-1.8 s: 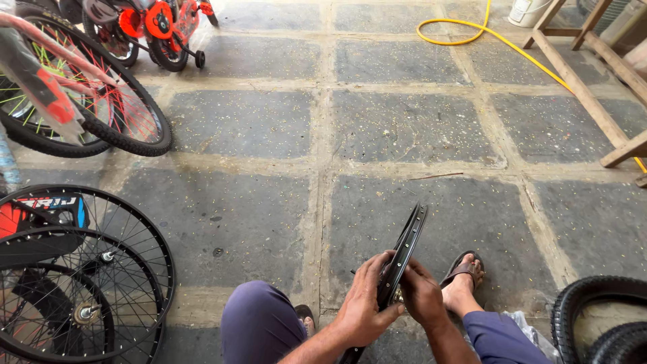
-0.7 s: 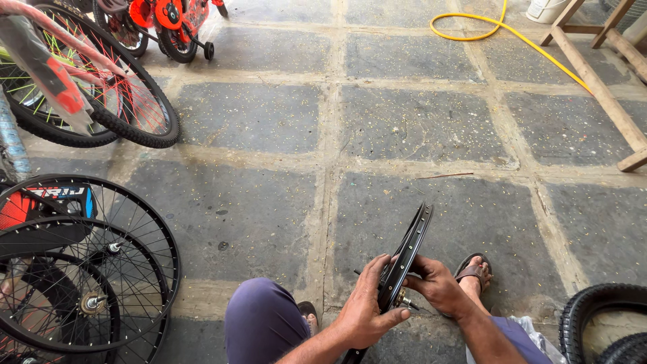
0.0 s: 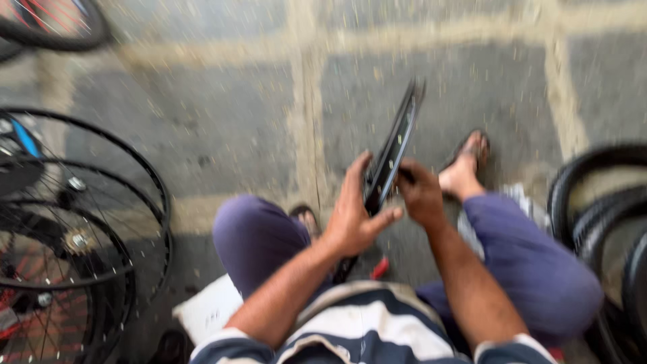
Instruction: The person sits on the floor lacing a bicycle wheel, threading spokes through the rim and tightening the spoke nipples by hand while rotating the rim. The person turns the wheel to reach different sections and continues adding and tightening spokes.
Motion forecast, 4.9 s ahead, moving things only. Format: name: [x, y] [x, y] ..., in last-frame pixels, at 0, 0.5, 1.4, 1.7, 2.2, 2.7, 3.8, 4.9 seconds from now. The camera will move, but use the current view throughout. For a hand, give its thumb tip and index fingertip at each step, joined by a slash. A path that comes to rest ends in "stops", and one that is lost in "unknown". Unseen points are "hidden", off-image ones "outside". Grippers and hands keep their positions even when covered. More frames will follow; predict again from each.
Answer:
left hand: [399, 214]/[362, 154] [407, 228]/[368, 164] [384, 259]/[363, 197] [383, 258]/[363, 194] [386, 253]/[374, 195] [387, 254]/[363, 194] [385, 241]/[375, 183] [393, 209]/[385, 150]
right hand: [395, 174]/[394, 167] [388, 187]/[389, 168] [393, 226]/[384, 206] [391, 219]/[384, 201] [395, 208]/[395, 199] [392, 224]/[382, 198] [402, 191]/[403, 177] [405, 151]/[401, 138]

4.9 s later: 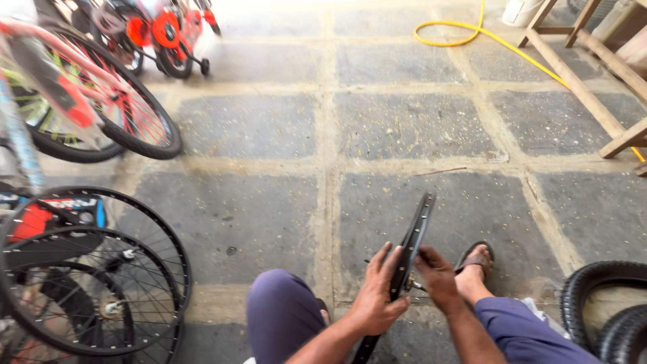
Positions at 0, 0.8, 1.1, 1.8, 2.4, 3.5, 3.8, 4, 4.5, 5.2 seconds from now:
black spoked bicycle wheel: [399, 271] [393, 263] [391, 263] [403, 259] [401, 276] [400, 273] [393, 281] [396, 282] [402, 274] [402, 298]
left hand: [406, 301]/[396, 246] [398, 294]/[386, 243] [397, 302]/[380, 250] [404, 318]/[377, 259] [383, 362]/[381, 311] [398, 314]/[386, 251] [396, 315]/[380, 257] [400, 317]/[382, 256] [402, 318]/[383, 258] [417, 255]/[430, 267]
right hand: [412, 252]/[408, 241] [395, 249]/[406, 245] [393, 263]/[396, 253] [402, 275]/[399, 258] [418, 258]/[407, 255] [416, 258]/[405, 258] [410, 265]/[404, 255] [414, 258]/[404, 257] [394, 262]/[410, 256] [416, 276]/[416, 258]

